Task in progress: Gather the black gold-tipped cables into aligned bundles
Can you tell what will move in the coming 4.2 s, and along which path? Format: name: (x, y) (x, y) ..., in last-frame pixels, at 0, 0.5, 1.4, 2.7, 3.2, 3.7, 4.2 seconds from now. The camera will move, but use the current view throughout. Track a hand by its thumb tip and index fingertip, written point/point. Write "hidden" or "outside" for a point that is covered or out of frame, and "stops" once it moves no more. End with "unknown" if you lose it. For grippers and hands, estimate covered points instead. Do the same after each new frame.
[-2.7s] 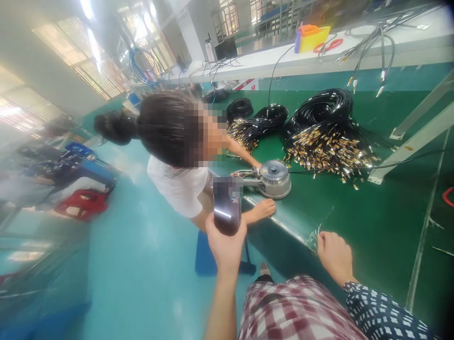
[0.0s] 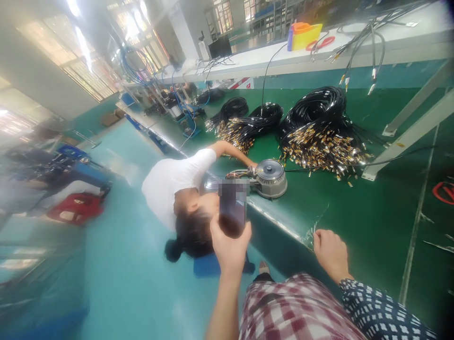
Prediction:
black smartphone: (233, 210) (237, 209) (237, 208) (238, 206) (228, 201) (218, 194) (216, 191)
left hand: (245, 222)/(221, 214) (250, 222)/(227, 213) (251, 221)/(228, 213) (252, 218)/(230, 211) (239, 211)/(219, 203) (226, 202)/(210, 197) (223, 197)/(210, 193)

